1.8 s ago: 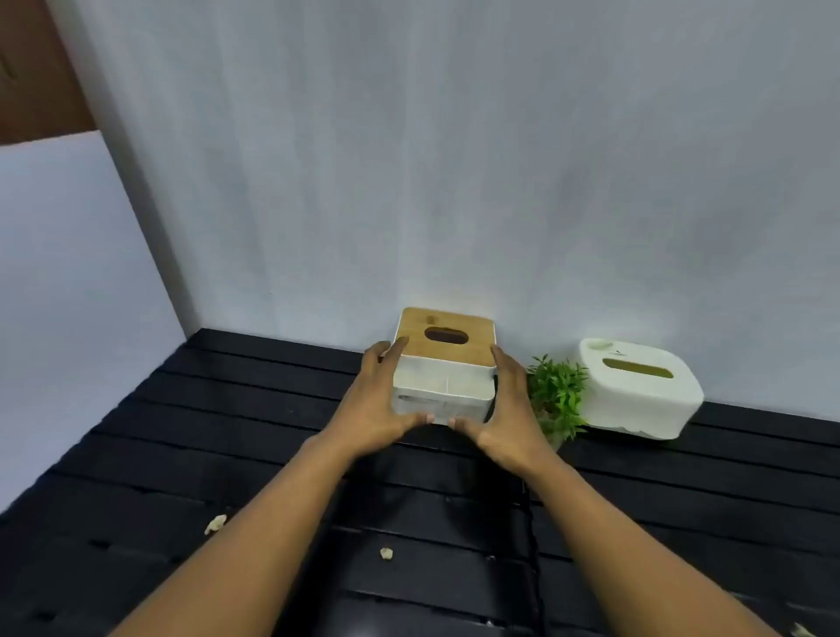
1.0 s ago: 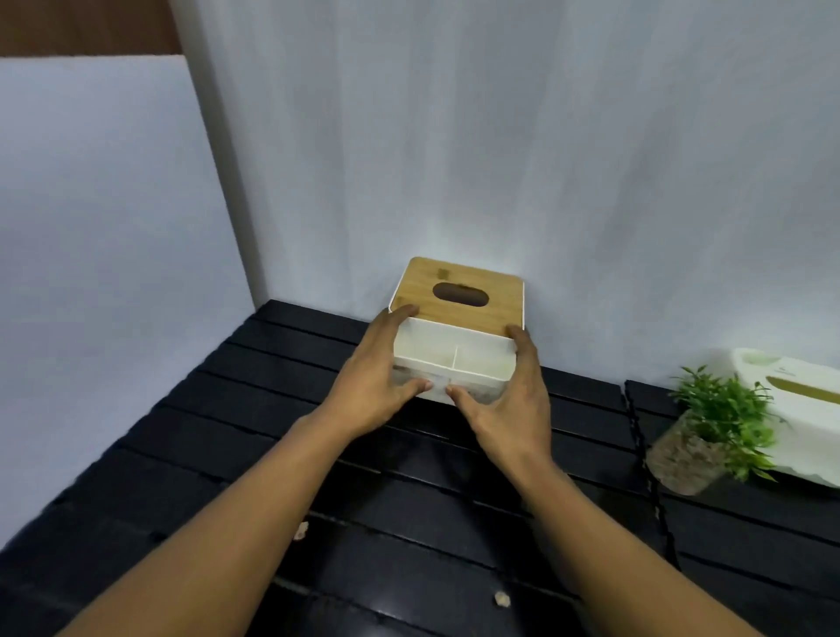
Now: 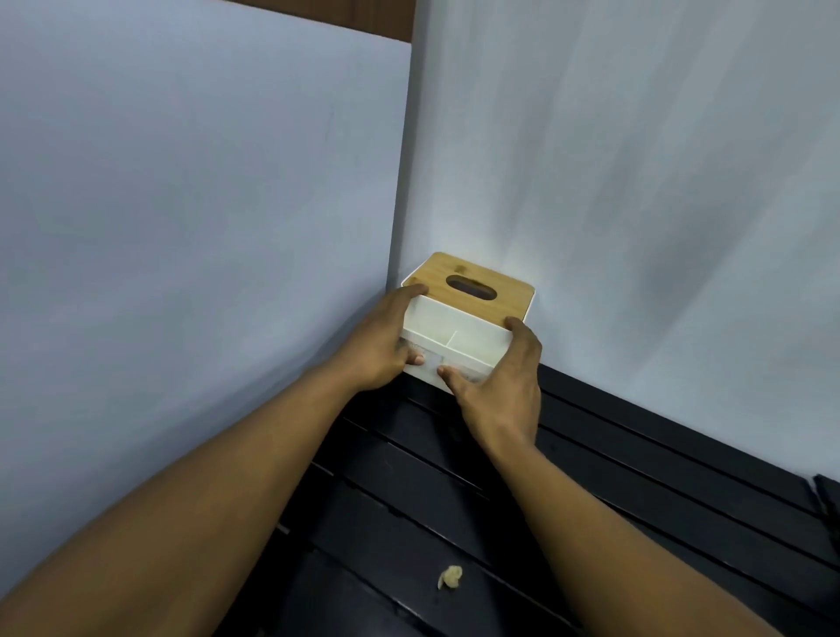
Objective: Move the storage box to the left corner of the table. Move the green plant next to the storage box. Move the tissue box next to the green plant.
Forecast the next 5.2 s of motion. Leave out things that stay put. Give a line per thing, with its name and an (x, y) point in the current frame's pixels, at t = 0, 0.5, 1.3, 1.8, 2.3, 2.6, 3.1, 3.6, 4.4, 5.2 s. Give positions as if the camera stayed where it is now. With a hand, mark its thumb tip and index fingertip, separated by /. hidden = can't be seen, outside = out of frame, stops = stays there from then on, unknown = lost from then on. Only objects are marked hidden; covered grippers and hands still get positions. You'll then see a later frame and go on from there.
small green potted plant: outside outside outside outside (611, 394) (562, 382) (549, 388) stops
white tissue box with green trim: outside outside outside outside outside outside outside outside outside (714, 432)
left hand: (419, 353)/(423, 285) (505, 350)/(500, 258) outside/(779, 527) (813, 632)/(727, 500) (572, 524)/(522, 427) (548, 509)/(502, 418) (558, 513)/(512, 435) outside outside (693, 460)/(693, 376)
right hand: (442, 363)/(510, 316) (578, 387)/(646, 347) outside outside (586, 441)/(636, 404) (537, 428)/(583, 393) (580, 452)/(640, 401) outside outside (745, 479)/(837, 440)

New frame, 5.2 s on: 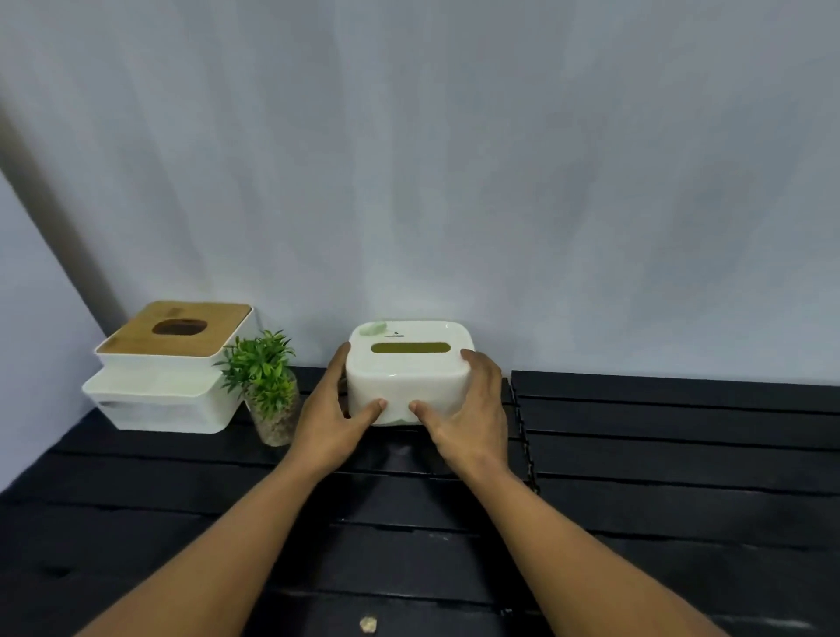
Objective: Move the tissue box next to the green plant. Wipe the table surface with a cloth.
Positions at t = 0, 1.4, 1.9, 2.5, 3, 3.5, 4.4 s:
left hand: (382, 403)/(356, 338) outside outside outside outside outside outside
right hand: (411, 403)/(463, 347) outside outside outside outside outside outside

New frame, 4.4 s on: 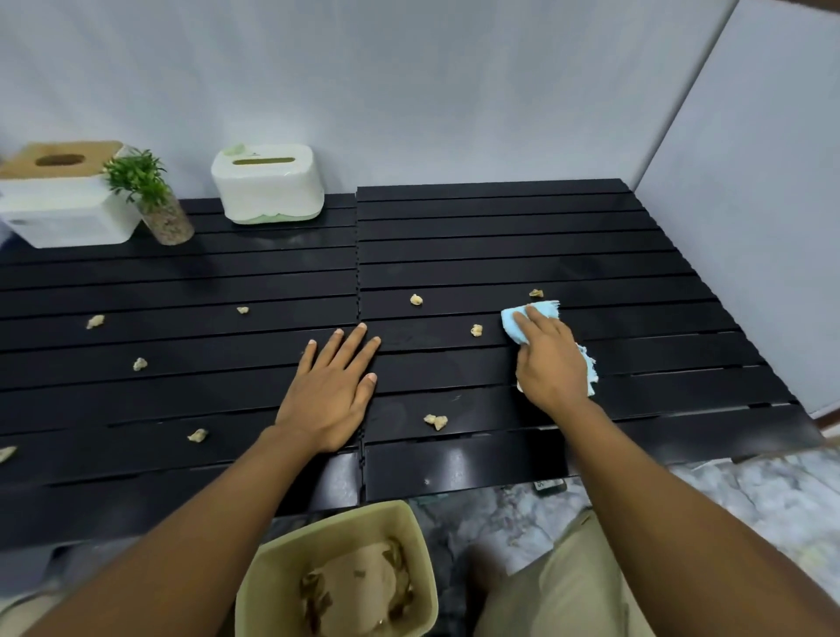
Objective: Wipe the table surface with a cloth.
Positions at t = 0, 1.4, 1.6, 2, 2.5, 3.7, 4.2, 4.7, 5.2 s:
light blue cloth: (545, 341) (622, 298) (630, 285) (610, 278) (574, 287) (585, 267) (536, 270) (549, 253) (522, 271)
left hand: (372, 371)/(374, 331) (374, 316)/(376, 289) (384, 274)/(385, 251) (387, 278)/(389, 251) (391, 279)/(391, 253) (389, 280)/(388, 254) (390, 280)/(389, 253) (392, 278)/(389, 251) (384, 277)/(381, 251)
right hand: (528, 345)/(520, 314) (639, 285)/(644, 259) (634, 274)/(630, 258) (583, 288)/(582, 263) (551, 279)/(545, 270) (568, 275)/(573, 259) (521, 281)/(524, 269) (539, 267)/(541, 251) (517, 277)/(517, 263)

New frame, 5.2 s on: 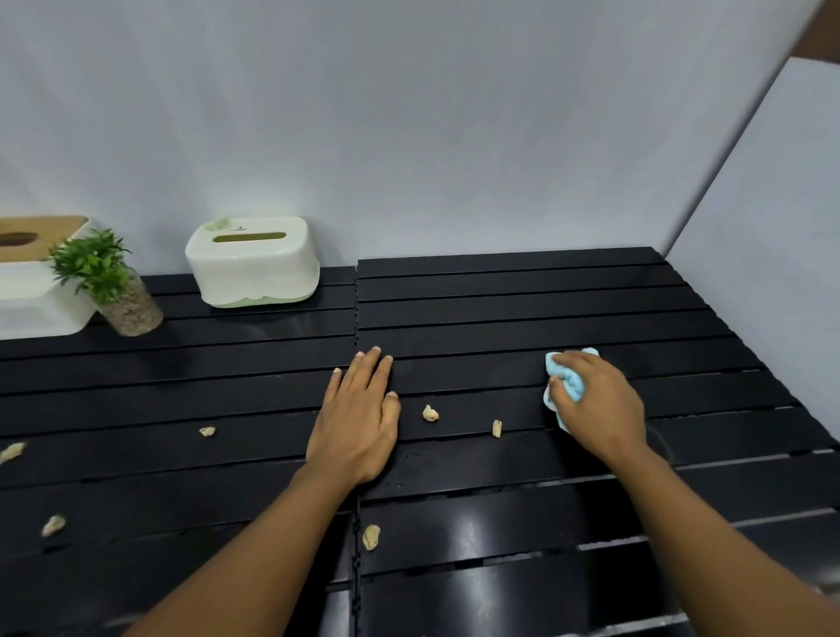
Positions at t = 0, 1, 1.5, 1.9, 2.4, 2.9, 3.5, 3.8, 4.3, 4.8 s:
light blue cloth: (568, 385) (480, 342) (602, 352) (620, 329) (424, 345) (384, 346) (396, 425) (353, 517) (432, 542) (552, 578)
left hand: (389, 390)/(386, 349) (358, 403)/(369, 358) (381, 366)/(391, 339) (392, 359)/(395, 328) (363, 372)/(365, 335) (352, 388)/(351, 347) (283, 496)/(299, 434) (283, 488)/(298, 436) (284, 487)/(296, 438) (266, 564)/(275, 499)
right hand: (555, 380)/(552, 359) (465, 356)/(460, 331) (596, 341)/(586, 323) (603, 331)/(604, 314) (412, 338)/(397, 318) (373, 360)/(356, 333) (387, 442)/(361, 409) (348, 505)/(317, 476) (419, 569)/(391, 519) (535, 611)/(523, 548)

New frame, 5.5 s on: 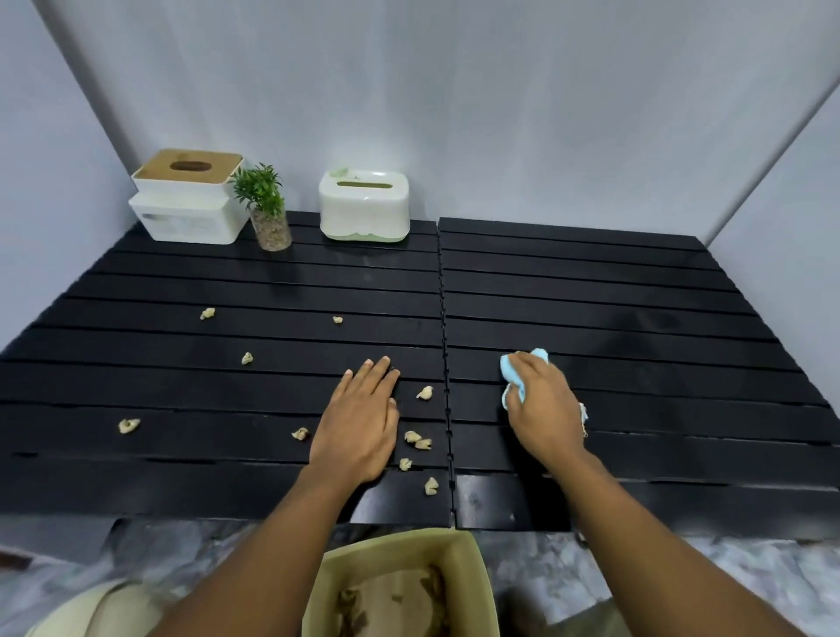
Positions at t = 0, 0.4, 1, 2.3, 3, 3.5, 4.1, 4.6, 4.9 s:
light blue cloth: (528, 381) (486, 313) (451, 291) (424, 295) (425, 311) (299, 265) (157, 298) (251, 322) (218, 285)
beige crumb: (207, 313) (207, 313) (207, 313) (207, 313) (207, 313) (207, 313) (207, 313) (271, 330) (318, 349)
left hand: (391, 393)/(394, 361) (404, 339)/(411, 320) (407, 327)/(405, 298) (452, 311)/(440, 290) (431, 312)/(438, 293) (310, 260)/(322, 254) (177, 300)/(179, 278) (266, 331)/(280, 305) (217, 274)/(234, 257)
right hand: (516, 387)/(509, 360) (483, 317)/(476, 290) (446, 301)/(431, 281) (469, 312)/(451, 289) (464, 294)/(453, 284) (395, 303)/(386, 282) (370, 286)/(361, 269) stops

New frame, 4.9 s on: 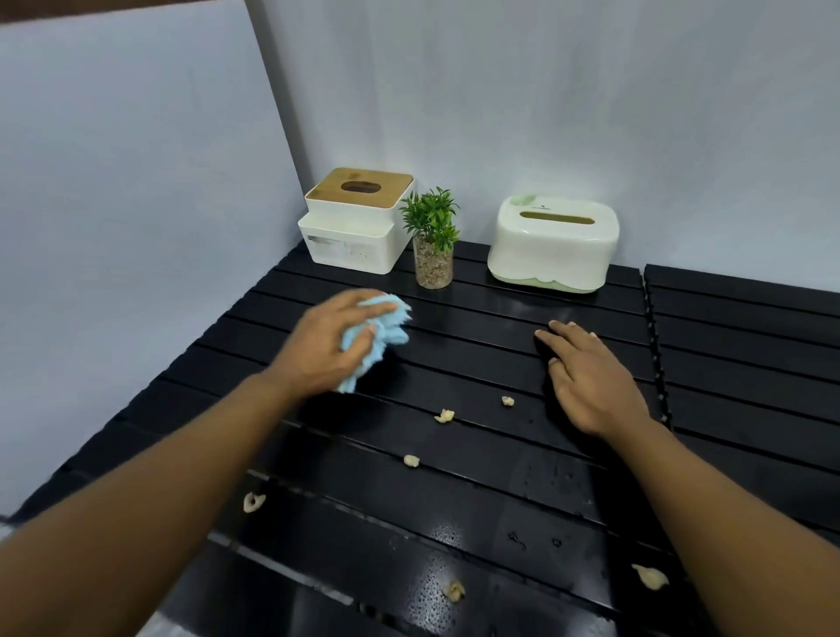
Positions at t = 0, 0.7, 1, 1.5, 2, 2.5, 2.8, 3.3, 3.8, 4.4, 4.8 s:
light blue cloth: (373, 336) (449, 367) (465, 339) (557, 342) (617, 413) (623, 351) (631, 434) (269, 336) (265, 314) (374, 322) (369, 294)
left hand: (374, 324)/(394, 303) (454, 357)/(477, 341) (477, 337)/(489, 317) (566, 326)/(587, 314) (632, 418)/(668, 410) (641, 350)/(658, 332) (655, 422)/(683, 413) (278, 317)/(297, 303) (274, 307)/(271, 286) (384, 317)/(391, 295) (381, 292)/(378, 271)
right hand: (555, 357)/(540, 327) (574, 358)/(559, 327) (634, 402)/(623, 364) (684, 400)/(673, 359) (684, 398)/(673, 352) (708, 398)/(713, 362) (705, 399)/(708, 366) (522, 357)/(510, 327) (415, 341)/(410, 311) (429, 338)/(420, 311) (434, 337)/(434, 309)

